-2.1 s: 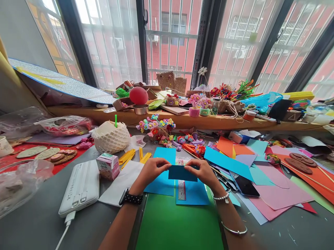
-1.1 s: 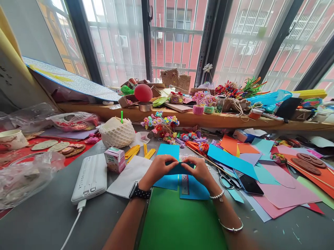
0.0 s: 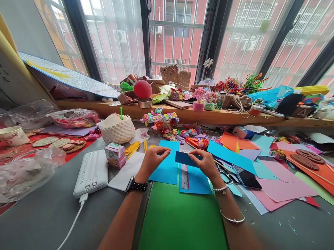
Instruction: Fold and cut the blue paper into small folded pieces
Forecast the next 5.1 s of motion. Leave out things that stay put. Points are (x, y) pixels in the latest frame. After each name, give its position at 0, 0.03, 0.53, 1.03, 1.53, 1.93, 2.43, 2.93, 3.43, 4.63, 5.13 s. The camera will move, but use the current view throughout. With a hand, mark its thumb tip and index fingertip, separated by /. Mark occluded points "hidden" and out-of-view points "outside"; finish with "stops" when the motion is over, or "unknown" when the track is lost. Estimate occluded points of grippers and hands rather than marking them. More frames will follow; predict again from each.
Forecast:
small folded blue paper: (187, 159) (187, 159) (178, 158) (185, 161) (178, 158) (183, 161) (184, 161) (183, 161) (179, 158) (183, 156) (180, 167)
left hand: (172, 151)/(173, 152) (171, 150)/(172, 150) (174, 153)/(174, 155) (174, 153)/(175, 154) (174, 153)/(175, 154) (177, 156)/(179, 157) (178, 155)/(173, 162) (177, 155)/(171, 162) (175, 153)/(166, 159) (180, 154)/(176, 157) (179, 157)/(178, 159)
right hand: (188, 154)/(188, 155) (189, 154)/(188, 155) (195, 152)/(194, 153) (188, 154)/(187, 156) (194, 152)/(193, 154) (184, 156)/(183, 158) (187, 155)/(186, 156) (187, 155)/(186, 156) (195, 152)/(194, 154) (189, 154)/(188, 156) (186, 161)/(185, 164)

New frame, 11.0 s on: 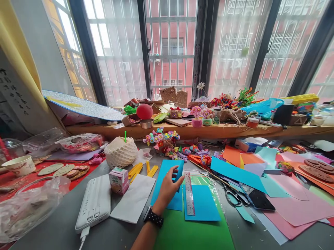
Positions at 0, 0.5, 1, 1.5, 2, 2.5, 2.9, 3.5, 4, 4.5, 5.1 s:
small folded blue paper: (177, 175) (177, 175) (176, 173) (180, 171) (182, 173) (182, 178) stops
left hand: (184, 176)/(178, 167) (183, 174)/(177, 166) (182, 172)/(176, 162) (181, 172)/(174, 161) (179, 170)/(178, 166) (178, 167)/(178, 166) (179, 167)/(180, 167) (180, 168)/(180, 169) (179, 169)/(180, 170) (179, 170)/(180, 171) (180, 171)/(181, 173)

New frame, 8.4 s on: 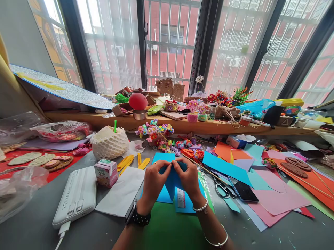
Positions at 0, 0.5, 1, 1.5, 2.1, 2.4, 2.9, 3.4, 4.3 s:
small folded blue paper: (173, 178) (173, 178) (172, 180) (169, 174) (172, 173) (177, 172) (174, 178) (172, 175) (173, 181)
left hand: (170, 164)/(171, 166) (171, 165)/(169, 165) (172, 166)/(169, 170) (169, 164)/(168, 168) (164, 158)/(169, 159) (170, 165)/(168, 159) (173, 170)/(172, 173) (168, 166)/(167, 168) (171, 170)/(172, 173)
right hand: (174, 161)/(172, 164) (174, 161)/(173, 165) (176, 170)/(175, 171) (185, 162)/(176, 170) (175, 171)/(178, 178) (181, 168)/(180, 170) (177, 173)/(177, 176) (185, 165)/(183, 165) (179, 172)/(178, 174)

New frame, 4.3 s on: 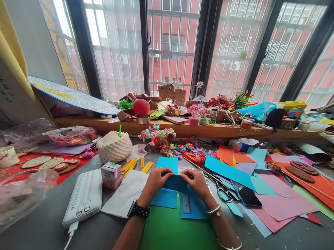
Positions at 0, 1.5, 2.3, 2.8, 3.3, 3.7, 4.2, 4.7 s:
small folded blue paper: (175, 183) (177, 177) (178, 176) (179, 176) (179, 177) (174, 176) (182, 171) (184, 173)
right hand: (181, 173)/(180, 176) (182, 171)/(180, 173) (183, 170)/(181, 173) (184, 172)/(181, 172) (185, 173)/(182, 173) (190, 168)/(188, 169) (190, 168)/(190, 173) (186, 169)/(188, 176)

